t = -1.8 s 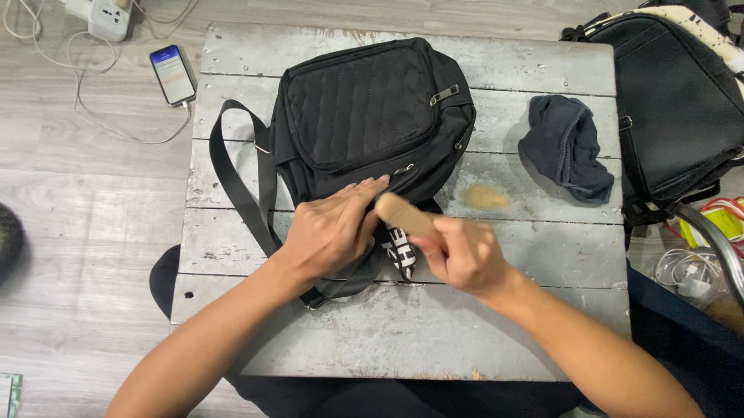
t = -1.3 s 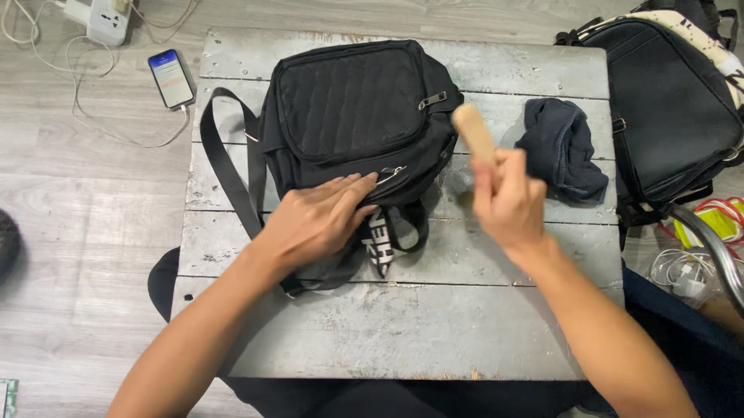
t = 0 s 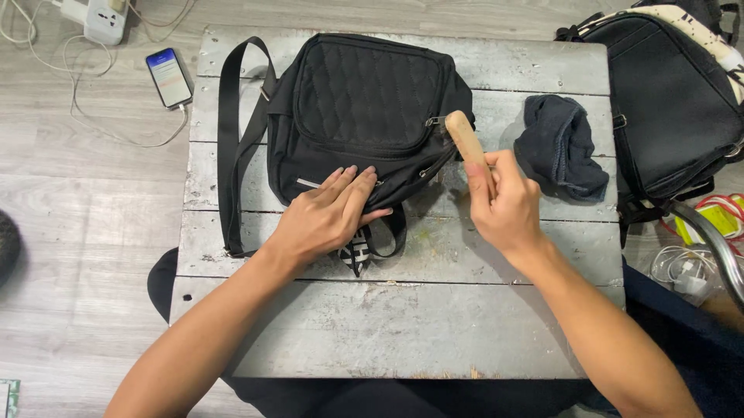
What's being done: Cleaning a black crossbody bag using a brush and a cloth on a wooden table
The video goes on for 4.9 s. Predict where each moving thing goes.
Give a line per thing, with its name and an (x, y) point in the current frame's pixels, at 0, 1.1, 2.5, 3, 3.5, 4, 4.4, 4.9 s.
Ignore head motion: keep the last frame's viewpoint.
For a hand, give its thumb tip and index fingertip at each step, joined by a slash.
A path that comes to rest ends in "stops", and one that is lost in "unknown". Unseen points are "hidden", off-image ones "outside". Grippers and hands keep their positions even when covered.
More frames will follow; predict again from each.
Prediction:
black quilted bag: (366, 122) (364, 122) (358, 127) (353, 128) (356, 125) (368, 161) (369, 165) (347, 166)
wooden brush: (471, 151) (449, 163) (467, 135) (428, 192) (470, 157) (488, 146) (486, 153) (486, 153)
dark blue cloth: (561, 145) (561, 145) (561, 145) (561, 145) (561, 145) (561, 145) (552, 135) (455, 172)
left hand: (386, 203)/(374, 174) (380, 205)/(368, 177) (368, 213)/(360, 182) (351, 213)/(342, 182) (356, 214)/(341, 187) (357, 205)/(351, 174) (376, 182)/(371, 82) (416, 246)/(434, 197)
right hand: (473, 164)/(479, 169) (463, 178)/(472, 183) (479, 151)/(494, 154) (433, 208)/(449, 209) (472, 178)/(486, 178) (481, 153)/(500, 158) (522, 139)/(553, 104) (448, 178)/(461, 152)

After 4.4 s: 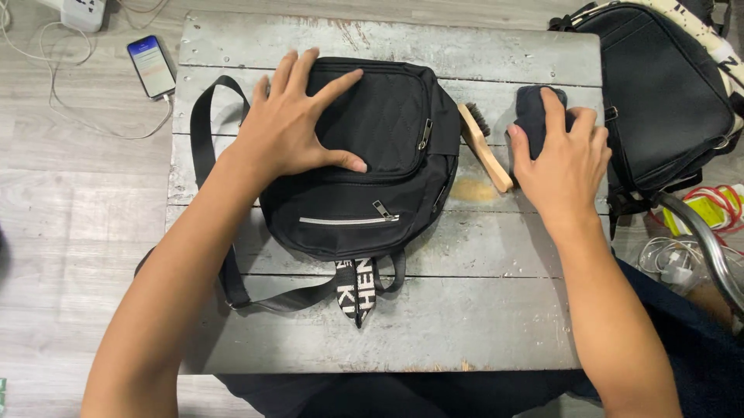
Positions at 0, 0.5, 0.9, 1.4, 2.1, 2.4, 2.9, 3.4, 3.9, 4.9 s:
black quilted bag: (358, 157) (334, 157) (333, 154) (332, 156) (333, 156) (336, 161) (322, 161) (317, 166) (314, 167) (321, 170)
dark blue cloth: (544, 125) (445, 163) (430, 198) (427, 197) (436, 220) (472, 183) (461, 173) (436, 207) (430, 192) (429, 195)
left hand: (365, 174)/(359, 70) (406, 239)/(424, 189) (406, 241)/(402, 184) (405, 240)/(405, 184) (407, 239)/(409, 179) (381, 233)/(409, 165) (368, 176)/(331, 98) (370, 199)/(356, 123) (367, 200)/(353, 124) (354, 194)/(319, 127)
right hand: (513, 129)/(545, 93) (438, 170)/(451, 143) (419, 207)/(433, 182) (420, 201)/(435, 177) (425, 219)/(443, 196) (467, 171)/(487, 161) (455, 170)/(477, 151) (406, 228)/(408, 206) (408, 208)/(413, 184) (426, 201)/(425, 178)

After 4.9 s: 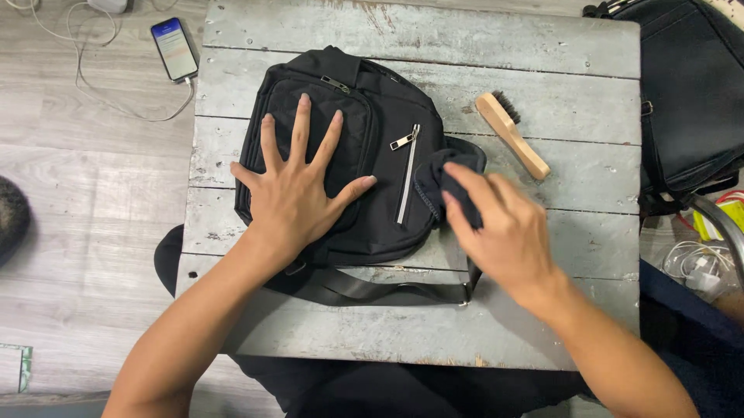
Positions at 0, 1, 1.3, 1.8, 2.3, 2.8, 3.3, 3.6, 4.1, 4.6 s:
black quilted bag: (341, 157) (340, 154) (338, 154) (339, 149) (342, 152) (349, 138) (348, 139) (320, 149) (321, 142) (322, 137)
wooden brush: (511, 135) (511, 135) (511, 135) (511, 135) (511, 135) (553, 107) (431, 196) (450, 190) (403, 294) (476, 223)
dark blue cloth: (451, 186) (374, 258) (437, 250) (618, 122) (568, 128) (571, 149) stops
left hand: (373, 183)/(340, 113) (371, 182)/(337, 116) (373, 180)/(336, 112) (368, 266)/(389, 186) (337, 194)/(341, 129) (353, 152)/(327, 94) (347, 153)/(303, 108) (342, 168)/(267, 138) (370, 192)/(367, 128) (365, 176)/(366, 125)
right hand: (448, 192)/(447, 168) (370, 274)/(358, 277) (450, 266)/(421, 260) (634, 99)/(653, 84) (517, 133)/(526, 118) (559, 124)/(560, 129) (415, 212)/(453, 192) (462, 178)/(471, 187) (399, 251)/(414, 258) (456, 248)/(482, 216)

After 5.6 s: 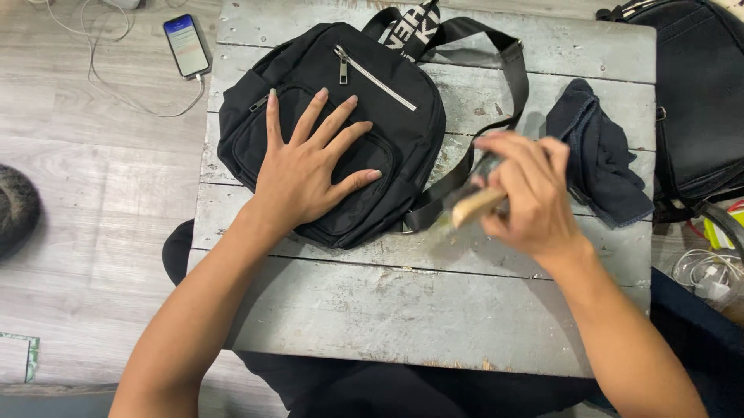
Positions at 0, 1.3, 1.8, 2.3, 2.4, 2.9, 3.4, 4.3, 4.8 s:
wooden brush: (479, 203) (407, 207) (427, 181) (397, 224) (384, 243) (412, 195) (428, 179) (390, 242) (382, 244)
left hand: (379, 175)/(367, 124) (375, 160)/(353, 112) stops
right hand: (476, 177)/(492, 187) (413, 218)/(408, 187) (433, 196)/(435, 160) (408, 237)/(400, 207) (395, 254)/(384, 226) (421, 209)/(415, 179) (433, 196)/(436, 162) (402, 252)/(392, 227) (396, 252)/(383, 226)

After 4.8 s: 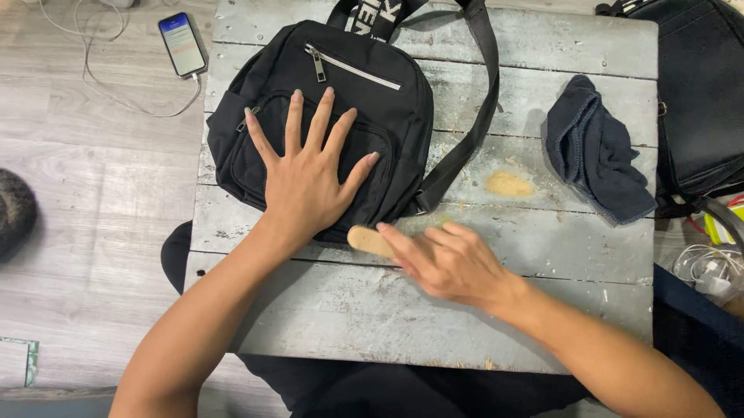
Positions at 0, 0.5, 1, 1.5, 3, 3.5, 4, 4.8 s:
black quilted bag: (323, 132) (322, 132) (315, 162) (345, 190) (361, 141) (349, 132) stops
wooden brush: (384, 245) (398, 250) (490, 161) (412, 281) (480, 154) (459, 165) (451, 164) (436, 188)
left hand: (374, 157)/(352, 110) (366, 157)/(346, 102) (349, 142)/(289, 132) (328, 168)/(292, 178) (408, 208)/(386, 133) (394, 193)/(385, 124) stops
right hand: (398, 253)/(384, 226) (413, 267)/(397, 238) (494, 181)/(500, 140) (427, 293)/(421, 272) (489, 172)/(494, 156) (470, 184)/(468, 148) (460, 184)/(462, 153) (441, 203)/(437, 173)

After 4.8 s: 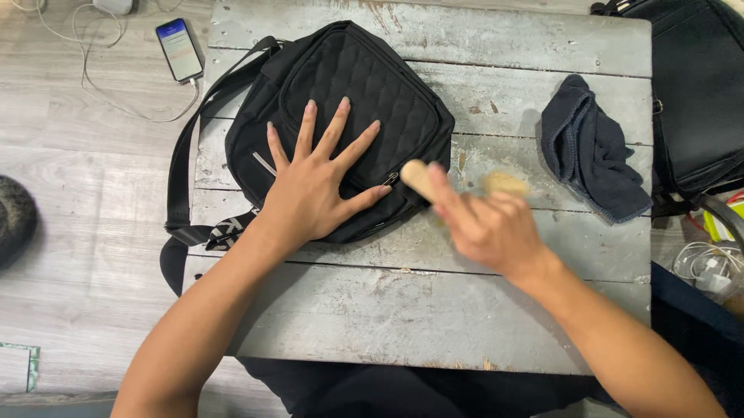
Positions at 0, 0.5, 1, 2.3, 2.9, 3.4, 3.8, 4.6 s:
wooden brush: (431, 188) (409, 222) (448, 167) (416, 208) (377, 310) (394, 313) stops
dark blue cloth: (592, 150) (592, 150) (592, 150) (592, 150) (592, 150) (586, 142) (427, 189) (436, 184)
right hand: (437, 203)/(432, 173) (423, 232)/(406, 206) (457, 187)/(457, 155) (426, 220)/(418, 194) (387, 303)/(373, 300) (534, 139)/(567, 96) (418, 217)/(393, 208) (436, 199)/(400, 210)

